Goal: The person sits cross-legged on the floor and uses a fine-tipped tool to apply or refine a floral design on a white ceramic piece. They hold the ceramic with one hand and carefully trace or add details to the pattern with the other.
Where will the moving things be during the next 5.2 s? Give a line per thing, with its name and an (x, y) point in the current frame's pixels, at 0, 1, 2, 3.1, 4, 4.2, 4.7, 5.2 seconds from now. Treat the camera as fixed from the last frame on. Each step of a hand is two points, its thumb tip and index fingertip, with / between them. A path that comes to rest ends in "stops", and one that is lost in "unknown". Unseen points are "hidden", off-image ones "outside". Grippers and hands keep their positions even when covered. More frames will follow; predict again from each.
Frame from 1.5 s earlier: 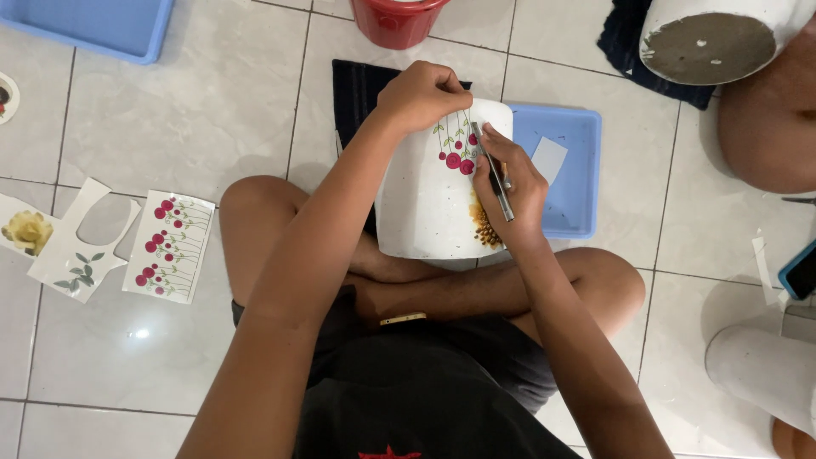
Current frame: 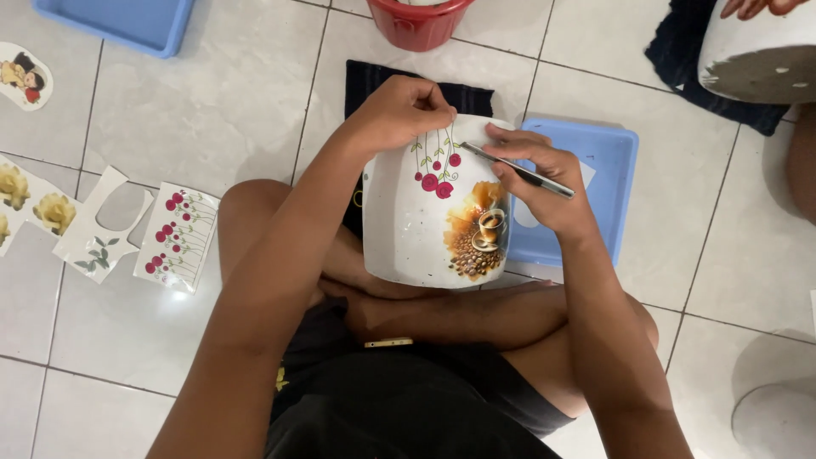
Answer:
white ceramic pot with floral decals: (437, 201) (438, 203) (440, 206) (438, 204) (438, 205) (436, 205) (426, 205) (419, 207)
metal craft knife: (518, 170) (512, 180) (501, 201) (521, 164) (510, 188) (509, 196) (496, 197) (471, 207)
left hand: (452, 117)/(442, 126) (454, 119)/(446, 129) (456, 119)/(446, 130) (449, 117)/(444, 126) (462, 116)/(453, 128) (467, 118)/(458, 128) (458, 117)/(450, 129) (452, 140)/(451, 131)
right hand: (495, 169)/(487, 151) (488, 176)/(487, 161) (482, 185)/(474, 183) (498, 171)/(488, 154) (492, 176)/(487, 157) (492, 183)/(487, 164) (480, 184)/(477, 165) (461, 191)/(457, 175)

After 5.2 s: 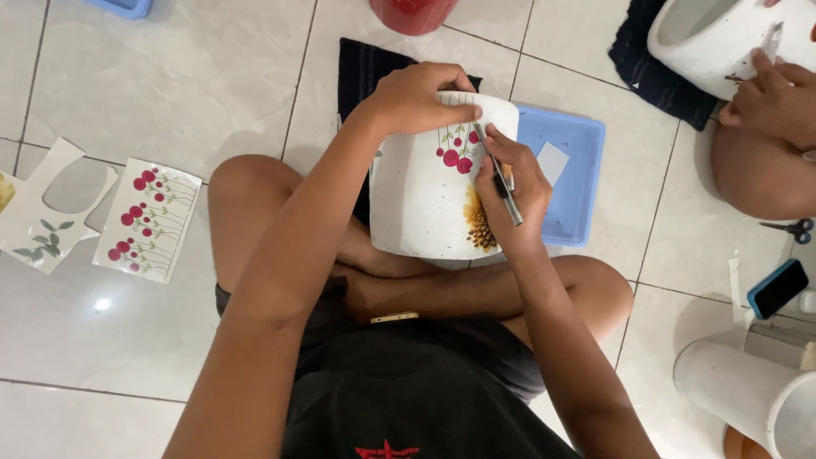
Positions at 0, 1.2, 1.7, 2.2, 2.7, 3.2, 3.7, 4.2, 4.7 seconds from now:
white ceramic pot with floral decals: (442, 177) (439, 175) (441, 172) (446, 170) (457, 175) stops
metal craft knife: (498, 175) (517, 160) (522, 153) (524, 161) (550, 166) (566, 160) (552, 169) (525, 183) (516, 187)
left hand: (476, 113)/(470, 106) (466, 119)/(460, 106) (466, 118)/(461, 106) (471, 116)/(464, 105) (500, 121)/(485, 106) (518, 121)/(500, 109) (502, 119)/(489, 108) stops
right hand: (488, 160)/(487, 144) (494, 155)/(490, 139) (498, 153)/(496, 141) (502, 154)/(500, 142) (532, 159)/(527, 146) (548, 154)/(543, 144) (533, 159)/(530, 150) (518, 169)/(522, 155) (510, 171)/(519, 160)

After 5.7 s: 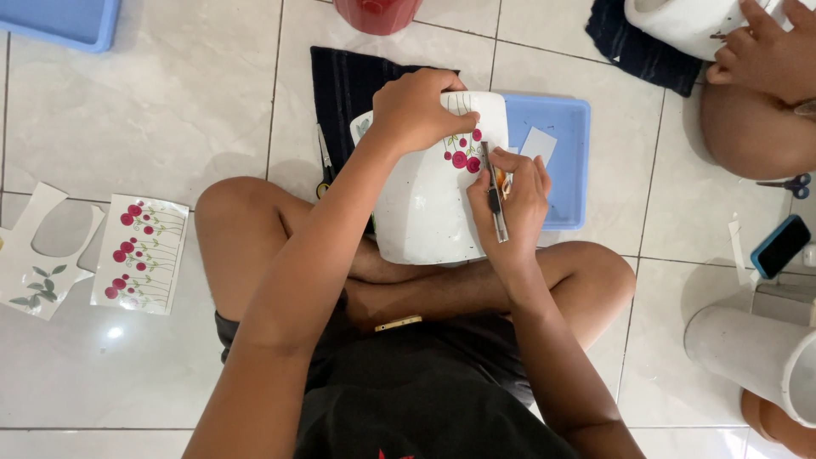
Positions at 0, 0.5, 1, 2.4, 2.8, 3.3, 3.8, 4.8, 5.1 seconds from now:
white ceramic pot with floral decals: (440, 179) (428, 179) stops
metal craft knife: (493, 193) (488, 183) (483, 176) (482, 161) (486, 164) (491, 167) (492, 159) (488, 147) (504, 134)
left hand: (477, 117)/(463, 105) (459, 119)/(450, 109) (438, 111)/(441, 107) (432, 105)/(435, 108) (443, 113)/(431, 109) (443, 122)/(433, 111) (446, 124)/(434, 106) (423, 110)/(436, 108) (443, 97)/(444, 82)
right hand: (485, 175)/(493, 164) (477, 171)/(484, 154) (468, 164)/(464, 149) (467, 149)/(464, 134) (471, 155)/(468, 135) (475, 157)/(472, 139) (474, 148)/(471, 133) (469, 138)/(463, 125) (484, 116)/(482, 106)

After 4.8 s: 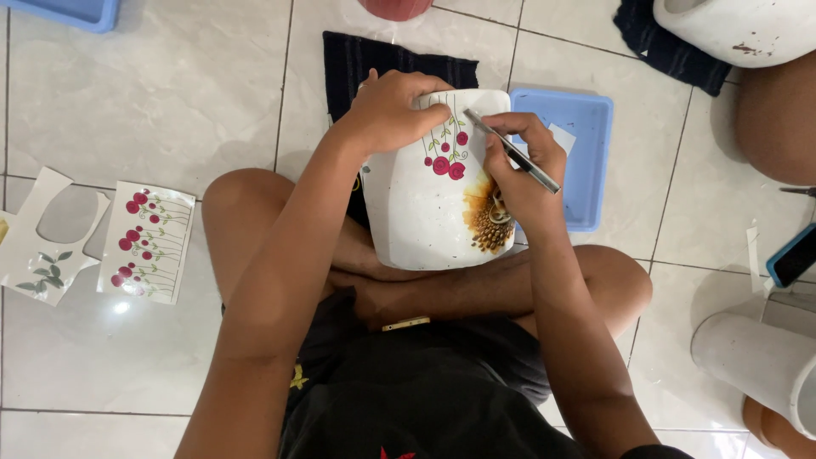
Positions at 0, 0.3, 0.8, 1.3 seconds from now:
metal craft knife: (513, 150) (531, 138) (594, 171) (588, 154)
left hand: (445, 108)/(458, 105) (468, 95)/(469, 78) outside/(463, 30) (462, 120)/(478, 83)
right hand: (493, 140)/(488, 125) (511, 117)/(509, 106) (587, 154)/(584, 145) (581, 136)/(577, 130)

